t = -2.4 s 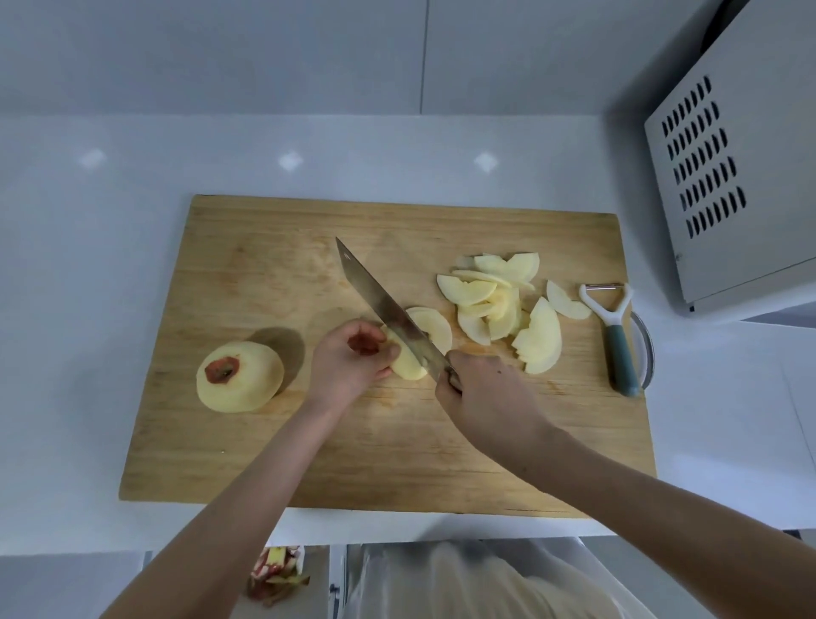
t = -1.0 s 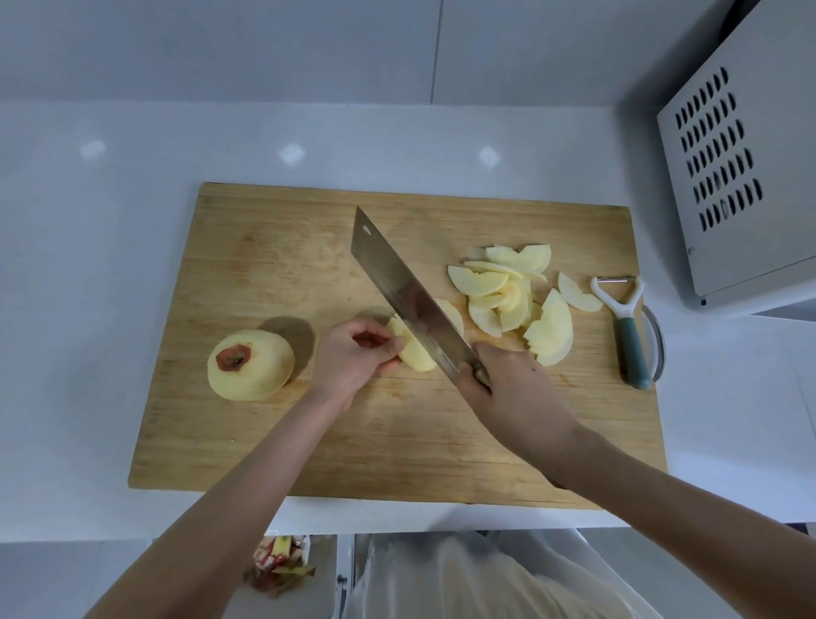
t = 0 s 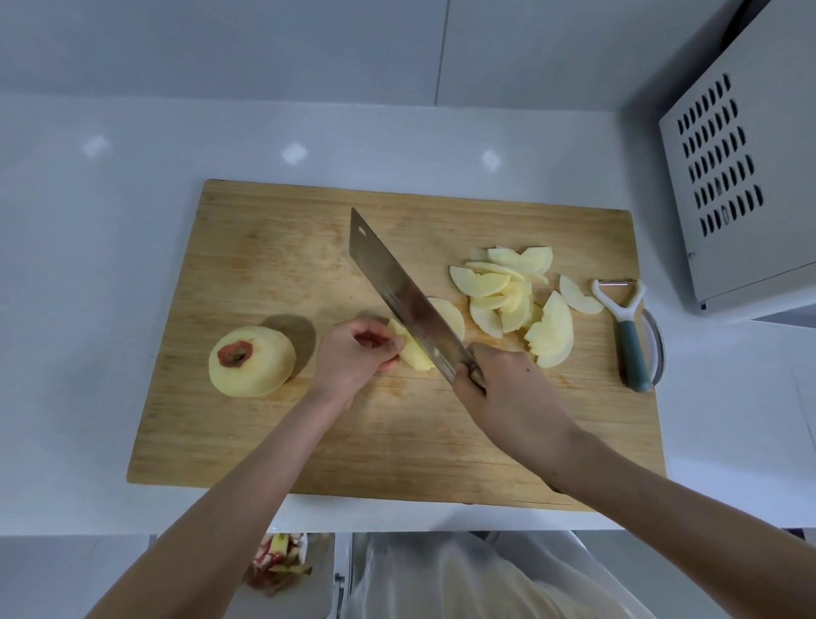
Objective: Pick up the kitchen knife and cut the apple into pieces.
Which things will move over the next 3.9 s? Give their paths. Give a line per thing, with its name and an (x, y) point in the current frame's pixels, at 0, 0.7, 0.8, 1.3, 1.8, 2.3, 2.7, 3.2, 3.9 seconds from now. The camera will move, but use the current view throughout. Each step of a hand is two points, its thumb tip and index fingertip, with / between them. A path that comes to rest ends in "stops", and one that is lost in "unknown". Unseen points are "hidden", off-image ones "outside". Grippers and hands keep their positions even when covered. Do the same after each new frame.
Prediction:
steel cleaver with wooden handle: (421, 315) (406, 315) (411, 316) (419, 317) (416, 318) (404, 320) (410, 309) (408, 317) (406, 314)
right hand: (457, 363)/(465, 385) (441, 364)/(451, 385) (446, 363)/(457, 382) (454, 361)/(463, 385) (449, 362)/(455, 381) (434, 359)/(448, 383) (445, 361)/(456, 385) (439, 362)/(450, 386) (441, 366)/(455, 392)

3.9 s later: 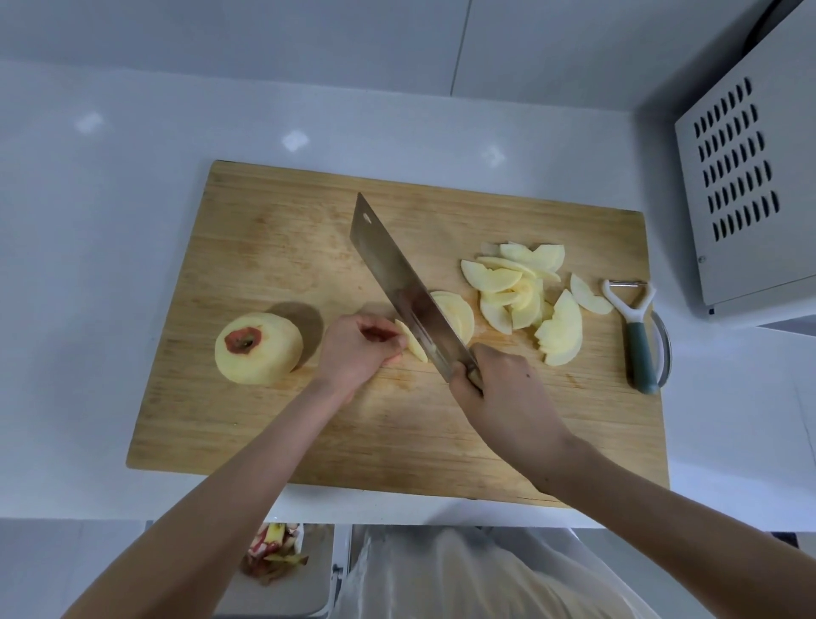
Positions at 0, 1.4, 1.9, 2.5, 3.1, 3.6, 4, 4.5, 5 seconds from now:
steel cleaver with wooden handle: (421, 306) (492, 292) (548, 326) (600, 350) (588, 288) (371, 326) (355, 306) stops
peeled apple wedge: (412, 342) (489, 326) hidden hidden (524, 320) hidden hidden hidden hidden
peeled apple with red skin at the stem: (258, 348) (258, 348) (258, 348) (258, 348) (258, 348) (261, 350) (349, 332) (357, 327) (358, 323)
left hand: (408, 342)/(404, 334) (471, 315)/(468, 325) (601, 320)/(593, 283) (536, 287)/(554, 273) (346, 242)/(348, 240) (229, 345)/(232, 361) (335, 323)/(321, 325) (347, 323)/(324, 318) (349, 324)/(324, 317)
right hand: (454, 361)/(468, 388) (536, 352)/(548, 333) (580, 389)/(605, 354) (649, 415)/(668, 387) (618, 331)/(639, 338) (418, 356)/(431, 367) (417, 341)/(450, 367) (409, 332)/(425, 352) (412, 333)/(428, 354)

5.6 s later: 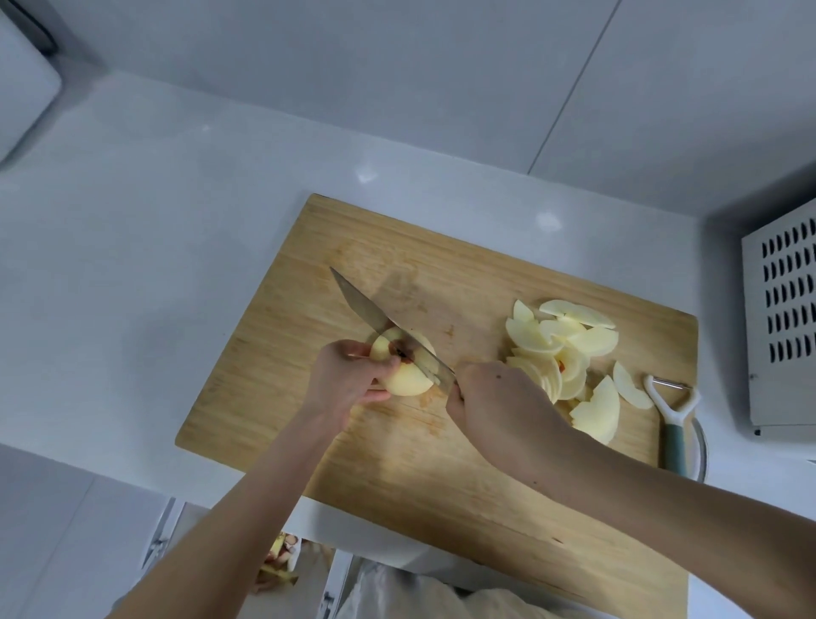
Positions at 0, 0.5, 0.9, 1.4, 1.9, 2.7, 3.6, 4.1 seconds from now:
steel cleaver with wooden handle: (411, 345) (395, 345) (402, 335) (402, 345) (406, 350) (423, 388) (307, 445) (334, 443)
peeled apple with red skin at the stem: (403, 362) (398, 360) (399, 360) (392, 372) (394, 396) (347, 425) (240, 440) (269, 443)
left hand: (398, 364)/(376, 351) (388, 367)/(375, 358) (389, 359)/(378, 355) (387, 375)/(383, 360) (397, 396)/(383, 370) (362, 402)/(356, 369) (272, 416)/(282, 406) (304, 423)/(307, 419)
right hand: (460, 386)/(464, 405) (442, 384)/(449, 398) (443, 357)/(452, 375) (436, 387)/(443, 411) (439, 384)/(452, 410) (435, 441)/(459, 484) (299, 515)/(282, 551) (322, 514)/(313, 537)

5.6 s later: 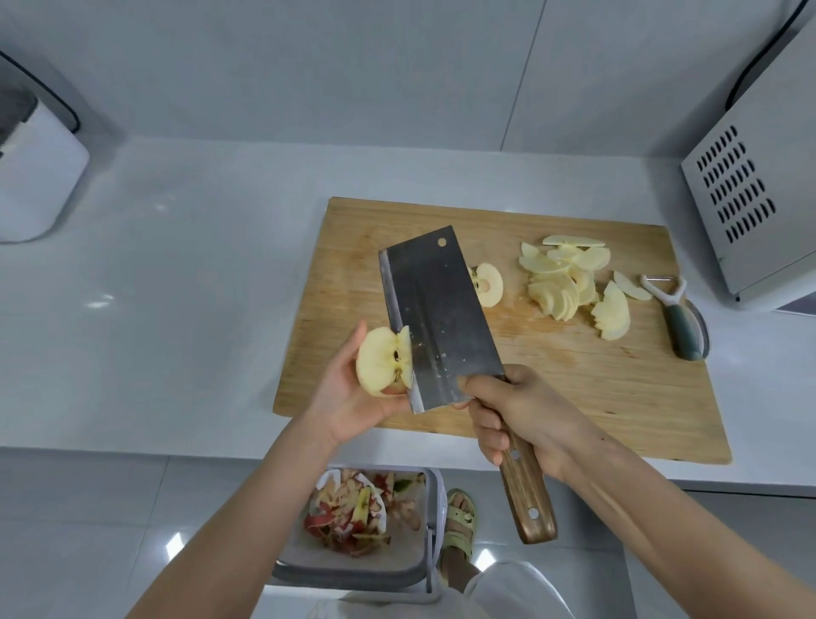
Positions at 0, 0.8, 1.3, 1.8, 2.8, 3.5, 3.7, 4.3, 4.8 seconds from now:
steel cleaver with wooden handle: (449, 338) (489, 283) (396, 366) (395, 366) (365, 352) (380, 317) (393, 315) (466, 301) (474, 330)
peeled apple with red skin at the stem: (385, 360) (369, 348) (373, 351) (378, 355) (376, 350) (371, 351) (376, 346) (385, 340) (393, 339)
left hand: (386, 318)/(420, 337) (367, 331)/(400, 318) unknown
right hand: (454, 385)/(462, 407) (501, 336)/(511, 357) (454, 418)/(463, 441) (448, 429)/(466, 443) (429, 456)/(428, 433) (429, 373)/(455, 401) (432, 359)/(456, 394) (478, 356)/(488, 387) (474, 376)/(467, 395)

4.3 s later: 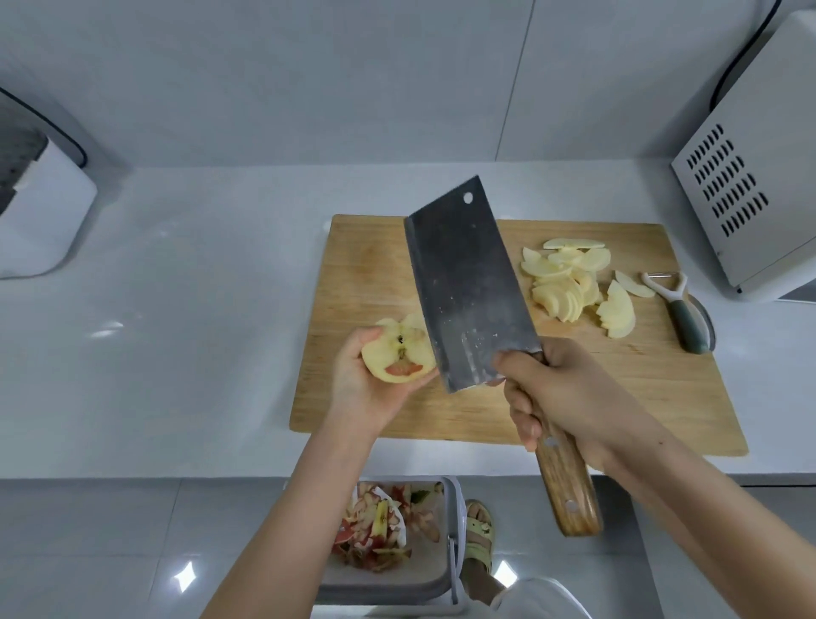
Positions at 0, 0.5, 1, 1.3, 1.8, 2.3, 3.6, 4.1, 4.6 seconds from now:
steel cleaver with wooden handle: (478, 306) (486, 335) (480, 328) (477, 321) (474, 329) (474, 340) (469, 320) (469, 295) (411, 335)
peeled apple with red skin at the stem: (399, 350) (407, 348) (409, 344) (408, 342) (408, 351) (410, 360) (411, 346) (408, 347) (417, 342)
left hand: (397, 329)/(408, 318) (424, 339)/(417, 319) (431, 333)/(420, 318) (434, 334)/(424, 311) (432, 347)/(426, 322) (432, 340)/(433, 325) (400, 323)/(439, 320) (390, 328)/(427, 315) (411, 331)/(436, 304)
right hand: (492, 359)/(505, 389) (489, 380)/(484, 399) (478, 379)/(481, 405) (477, 372)/(488, 407) (475, 378)/(495, 415) (470, 392)/(492, 431) (477, 363)/(493, 384) (494, 357)/(503, 391) (465, 437)/(476, 429)

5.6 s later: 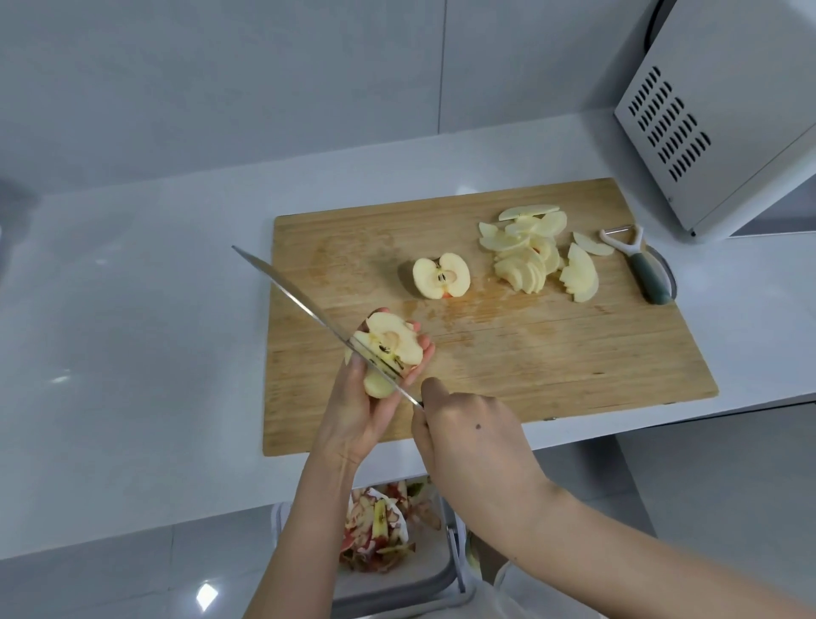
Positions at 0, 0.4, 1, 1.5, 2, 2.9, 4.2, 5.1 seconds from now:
steel cleaver with wooden handle: (354, 347) (357, 346) (364, 367) (425, 354) (409, 426) (467, 358) (422, 342) (423, 319)
peeled apple with red skin at the stem: (384, 354) (393, 355) (340, 401) (321, 414) (283, 398) (357, 377) (365, 403) (361, 389)
sliver of apple core: hidden hidden hidden (372, 404) (355, 416) (341, 475) hidden hidden
left hand: (384, 327)/(401, 315) (380, 326)/(408, 319) (341, 373)/(345, 359) (324, 425)/(336, 379) (283, 388)/(282, 374) (360, 373)/(364, 351) (367, 382)/(377, 365) (386, 368)/(384, 347)
right hand: (438, 462)/(433, 430) (441, 465)/(437, 421) (404, 418)/(427, 449) (456, 385)/(462, 405) (446, 454)/(460, 477) (497, 395)/(503, 412) (444, 378)/(457, 403) (443, 366)/(454, 395)

